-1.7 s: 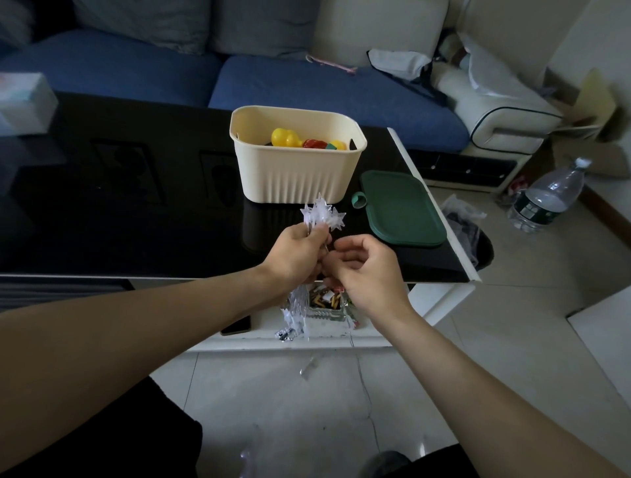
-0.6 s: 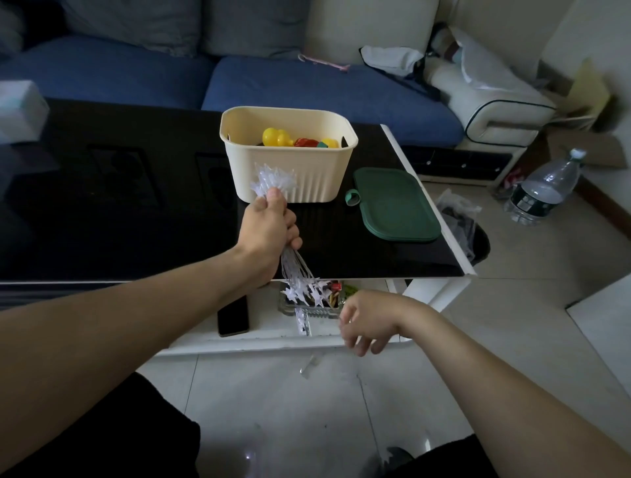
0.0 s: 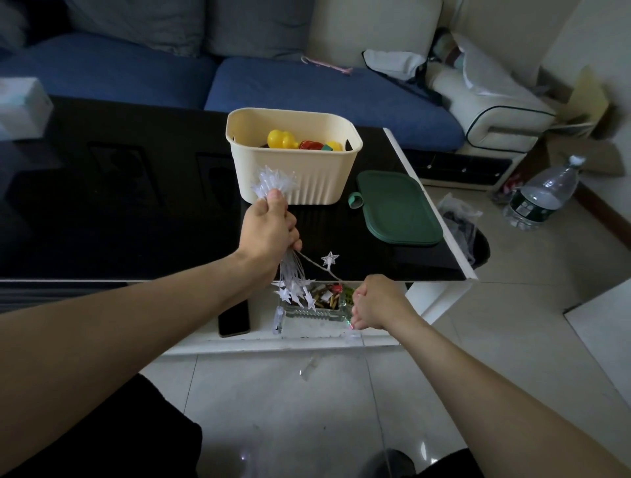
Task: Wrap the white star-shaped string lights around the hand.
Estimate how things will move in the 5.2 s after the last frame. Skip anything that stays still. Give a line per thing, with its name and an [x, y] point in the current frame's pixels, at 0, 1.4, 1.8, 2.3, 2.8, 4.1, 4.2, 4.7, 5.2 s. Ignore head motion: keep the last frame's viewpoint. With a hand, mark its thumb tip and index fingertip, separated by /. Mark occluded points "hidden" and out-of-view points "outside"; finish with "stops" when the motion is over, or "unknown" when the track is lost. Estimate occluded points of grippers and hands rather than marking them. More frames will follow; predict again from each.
white star-shaped string lights: [286, 241] [268, 238] [273, 244] [303, 261] [314, 281] [304, 267] [305, 266] [297, 250] [292, 244]
left hand: [275, 189]/[287, 210] [253, 183]/[264, 202] [261, 186]/[274, 206] [310, 214]/[318, 233] [336, 244]/[340, 261] [312, 235]/[320, 252] [314, 230]/[323, 248] [298, 200]/[308, 217] [288, 192]/[299, 206]
right hand: [360, 297]/[356, 304] [421, 254]/[417, 241] [398, 245]/[387, 250] [330, 248]/[334, 236] [332, 235]/[347, 238] [311, 263]/[320, 233] [311, 263]/[325, 240] [321, 286]/[334, 316] [333, 360]/[334, 360]

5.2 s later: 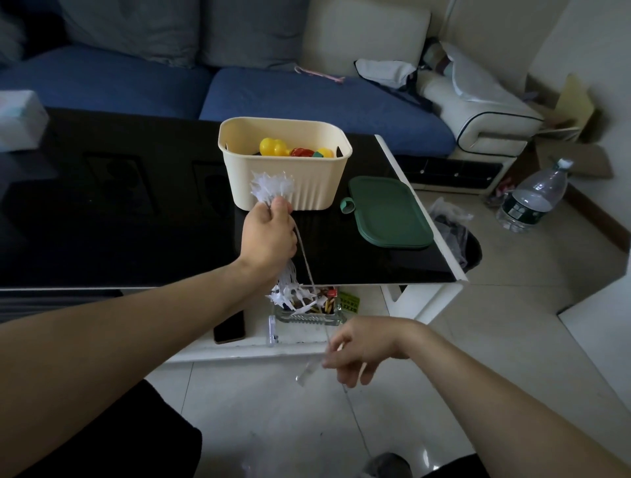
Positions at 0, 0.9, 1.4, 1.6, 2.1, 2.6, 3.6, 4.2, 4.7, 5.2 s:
white star-shaped string lights: [283, 248] [284, 251] [278, 250] [270, 245] [278, 252] [304, 264] [304, 275] [307, 272] [305, 277] [297, 255]
left hand: [278, 198]/[289, 211] [281, 206]/[293, 223] [267, 196]/[278, 213] [257, 191]/[268, 207] [272, 199]/[283, 215] [305, 215]/[317, 233] [325, 239]/[320, 265] [330, 237]/[323, 269] [324, 236]/[321, 263] [302, 209]/[301, 224]
right hand: [325, 363]/[327, 363] [410, 234]/[398, 246] [371, 319]/[373, 309] [390, 335]/[394, 327] [386, 260]/[379, 264] [352, 256]/[372, 248] [328, 252]/[329, 254] [336, 244]/[336, 257] [330, 237]/[321, 275] [321, 300]/[330, 297]

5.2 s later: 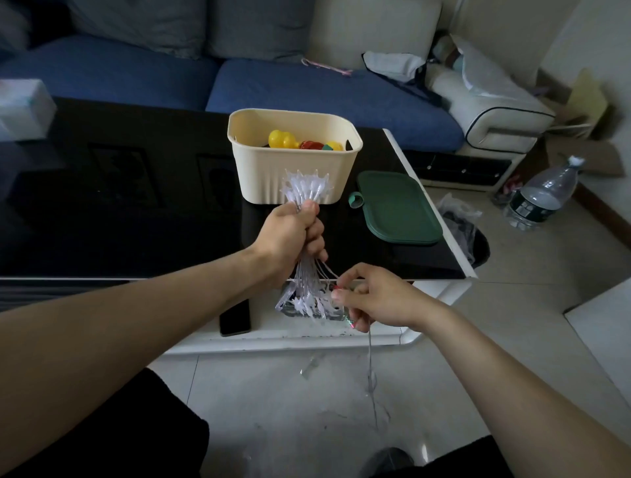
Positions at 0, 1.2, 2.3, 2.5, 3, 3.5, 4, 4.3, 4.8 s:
white star-shaped string lights: [307, 248] [294, 250] [317, 277] [316, 288] [306, 290] [303, 286] [299, 297] [297, 297] [293, 305]
left hand: [313, 203]/[313, 217] [303, 204]/[302, 214] [331, 242]/[343, 260] [334, 254]/[339, 273] [329, 253]/[328, 274] [326, 256]/[321, 271] [342, 290]/[329, 302] [336, 301]/[314, 303] [328, 306]/[313, 299]
right hand: [330, 294]/[339, 291] [365, 288]/[371, 303] [328, 294]/[332, 301] [323, 302]/[332, 307] [334, 328]/[336, 304] [334, 308]/[339, 311] [337, 308]/[343, 311] [341, 297]/[347, 311] [345, 312]/[343, 308]

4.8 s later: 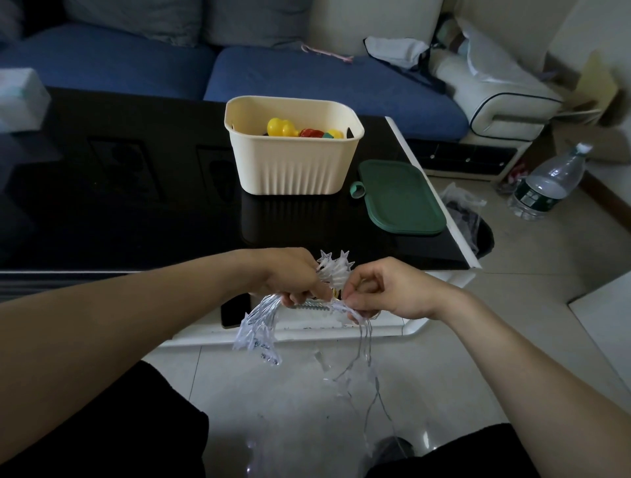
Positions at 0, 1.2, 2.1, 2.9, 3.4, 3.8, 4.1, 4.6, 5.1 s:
white star-shaped string lights: [294, 298] [299, 298] [299, 294] [304, 291] [295, 276] [305, 286] [317, 278] [311, 277] [301, 259]
left hand: [329, 298]/[314, 291] [337, 303]/[318, 294] [336, 288]/[329, 284] [347, 284]/[335, 285] [328, 254]/[323, 263] [337, 256]/[327, 274] [338, 238]/[334, 253] [337, 231]/[337, 253] [312, 218]/[315, 226]
right hand: [347, 304]/[344, 300] [348, 305]/[346, 308] [345, 296]/[339, 297] [357, 313]/[352, 311] [378, 262]/[375, 275] [381, 243]/[378, 248] [355, 258]/[349, 252] [345, 257]/[324, 242] [326, 260]/[336, 256]

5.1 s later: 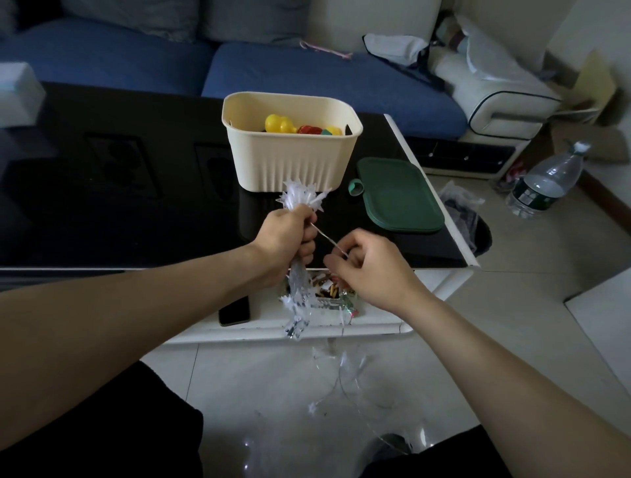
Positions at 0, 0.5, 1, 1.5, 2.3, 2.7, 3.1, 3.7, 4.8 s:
white star-shaped string lights: [299, 256] [292, 241] [290, 247] [294, 247] [317, 279] [305, 285] [305, 261] [315, 278] [308, 251]
left hand: [310, 215]/[313, 223] [292, 191]/[292, 205] [292, 201]/[285, 211] [299, 202]/[300, 217] [334, 243]/[342, 265] [329, 254]/[328, 275] [323, 217]/[323, 236] [340, 247]/[345, 272] [322, 206]/[324, 231]
right hand: [324, 257]/[334, 253] [336, 260]/[346, 240] [366, 306]/[376, 311] [375, 271]/[374, 268] [335, 296]/[356, 278] [320, 282]/[351, 265] [334, 291]/[333, 287] [344, 247]/[349, 245] [320, 281]/[324, 277]

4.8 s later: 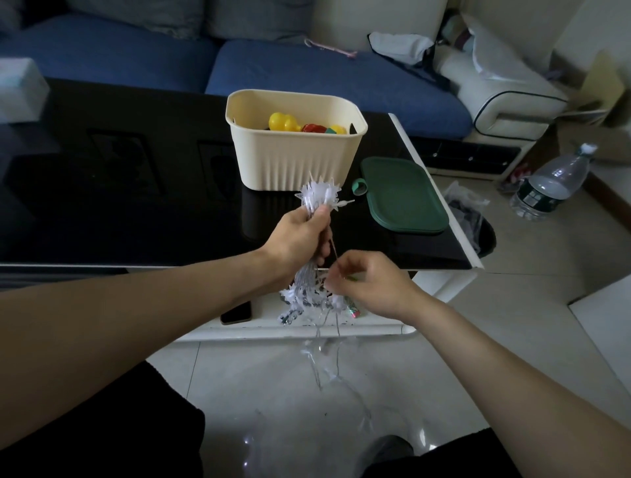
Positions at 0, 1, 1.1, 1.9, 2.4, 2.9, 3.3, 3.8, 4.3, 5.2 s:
white star-shaped string lights: [311, 251] [308, 246] [309, 246] [305, 246] [305, 245] [316, 249] [311, 248] [303, 242] [284, 235] [290, 248]
left hand: [326, 206]/[327, 231] [321, 197]/[323, 218] [322, 197]/[322, 217] [319, 200]/[320, 220] [317, 199]/[317, 219] [329, 199]/[332, 219] [330, 199]/[332, 221] [316, 193]/[321, 215] [287, 189]/[291, 201] [302, 207]/[307, 221]
right hand: [322, 281]/[327, 277] [342, 313]/[338, 290] [347, 320]/[338, 294] [366, 290]/[358, 278] [367, 285]/[353, 264] [331, 311]/[330, 284] [331, 310]/[338, 303] [350, 267]/[351, 278] [368, 301]/[382, 309] [418, 258]/[398, 230]

